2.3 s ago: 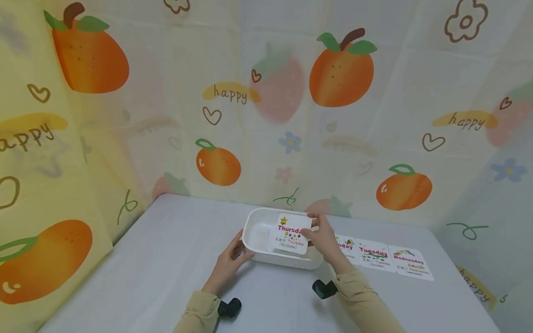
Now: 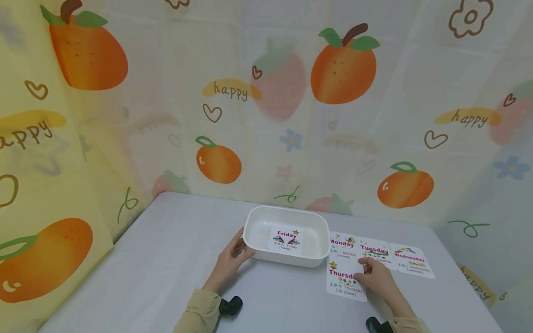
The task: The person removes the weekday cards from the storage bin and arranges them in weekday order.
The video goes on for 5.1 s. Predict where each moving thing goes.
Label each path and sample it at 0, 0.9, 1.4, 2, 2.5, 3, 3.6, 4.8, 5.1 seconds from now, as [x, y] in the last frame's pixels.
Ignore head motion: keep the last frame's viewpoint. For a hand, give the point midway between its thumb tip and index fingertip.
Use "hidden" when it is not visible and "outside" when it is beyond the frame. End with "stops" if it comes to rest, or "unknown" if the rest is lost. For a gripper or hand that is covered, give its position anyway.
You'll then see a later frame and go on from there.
Thursday flashcard: [346, 280] [344, 279] [345, 279] [357, 278] stops
right hand: [351, 268] [351, 267] [352, 266] [353, 261] [333, 235] [305, 226] [289, 227] [291, 234] [291, 237]

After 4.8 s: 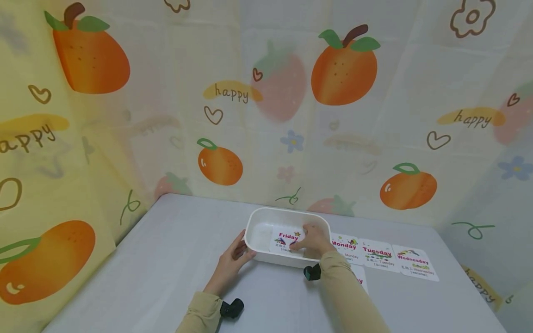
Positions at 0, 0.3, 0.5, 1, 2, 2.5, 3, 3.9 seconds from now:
Friday flashcard: [288, 241] [288, 242] [289, 242] [289, 242] [292, 235] [295, 231] [304, 233] [355, 257]
right hand: [292, 236] [292, 238] [293, 238] [292, 242] [297, 232] [301, 223] [312, 224] [365, 247]

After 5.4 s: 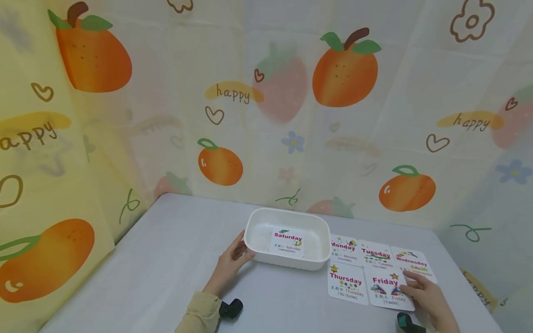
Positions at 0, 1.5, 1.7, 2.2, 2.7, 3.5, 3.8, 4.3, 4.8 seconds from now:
right hand: [393, 276] [398, 277] [397, 275] [378, 258] [341, 241] [301, 231] [294, 229] [291, 232] [290, 234]

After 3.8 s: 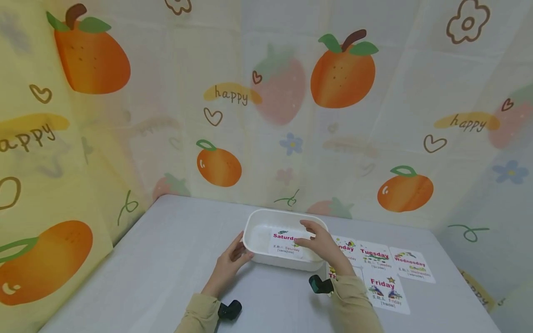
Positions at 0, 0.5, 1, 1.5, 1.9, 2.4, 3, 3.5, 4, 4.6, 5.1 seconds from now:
Saturday flashcard: [286, 242] [286, 242] [286, 242] [286, 242] [286, 242] [286, 242] [287, 243] [288, 241] [289, 238] [290, 233] [292, 229]
right hand: [292, 229] [289, 233] [289, 235] [289, 238] [289, 239] [291, 239] [291, 241] [292, 240] [293, 235] [296, 226] [298, 220]

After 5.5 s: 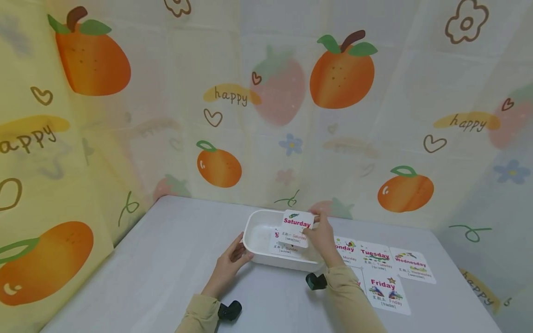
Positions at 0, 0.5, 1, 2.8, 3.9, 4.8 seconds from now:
Saturday flashcard: [297, 228] [306, 227] [326, 244] [436, 303] [430, 299] [426, 299]
right hand: [303, 220] [315, 218] [336, 232] [442, 288] [436, 290] [442, 293]

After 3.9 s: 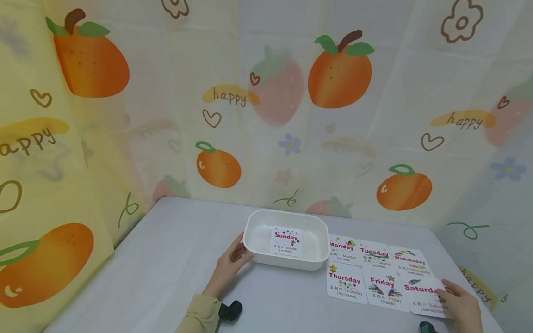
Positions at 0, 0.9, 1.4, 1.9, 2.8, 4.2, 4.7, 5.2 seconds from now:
right hand: [436, 288] [441, 291] [441, 286] [411, 253] [335, 229] [291, 234] stops

